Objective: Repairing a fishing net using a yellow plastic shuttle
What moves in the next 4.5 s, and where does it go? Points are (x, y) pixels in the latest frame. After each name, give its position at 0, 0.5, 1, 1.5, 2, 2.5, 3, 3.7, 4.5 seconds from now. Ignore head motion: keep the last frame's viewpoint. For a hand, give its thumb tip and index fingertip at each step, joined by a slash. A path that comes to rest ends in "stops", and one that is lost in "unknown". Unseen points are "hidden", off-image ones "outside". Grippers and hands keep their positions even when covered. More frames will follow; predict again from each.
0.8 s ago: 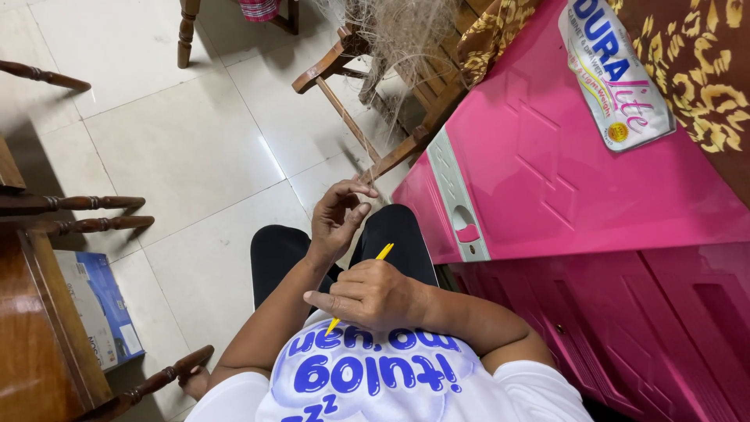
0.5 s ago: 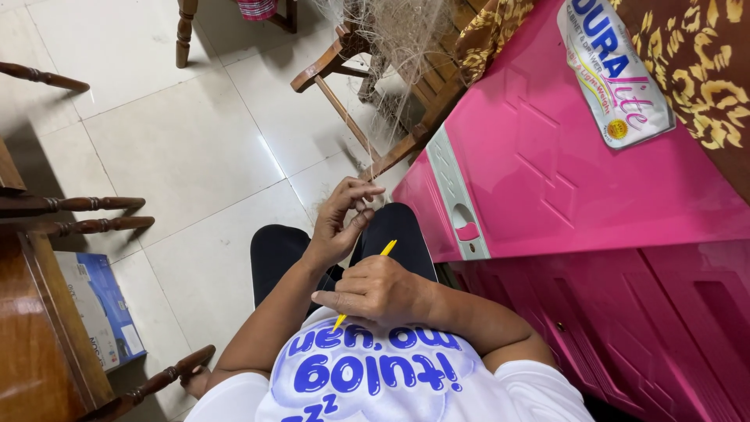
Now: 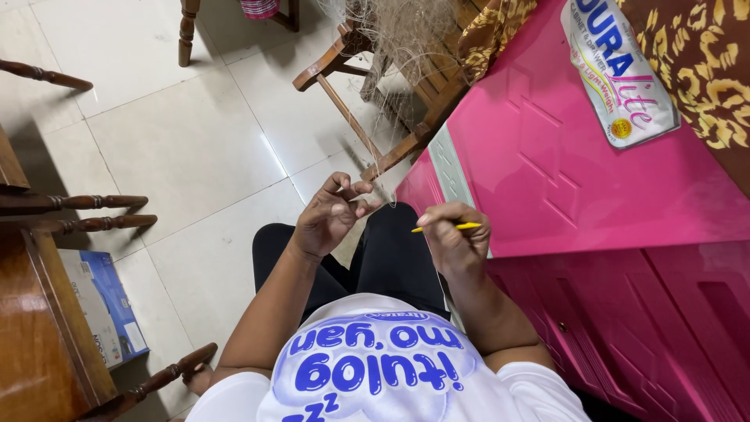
yellow plastic netting shuttle: (450, 227) (437, 246) (431, 234) (419, 198) (418, 198) (382, 200) (422, 253) (405, 271) (387, 264)
left hand: (343, 207)/(345, 184) (364, 187)/(355, 187) (363, 185)/(362, 188) (363, 183)/(365, 184) (365, 184)/(367, 186) (371, 187)/(375, 188) (369, 178)/(369, 179) (367, 179)/(367, 179) (365, 196)/(365, 202)
right hand: (432, 222)/(423, 223) (409, 230)/(393, 224) (439, 257)/(390, 206) (393, 186)/(389, 168) (397, 185)/(396, 169) (374, 204)/(383, 184) (426, 254)/(425, 249) (372, 271)/(356, 264) (356, 299)/(336, 268)

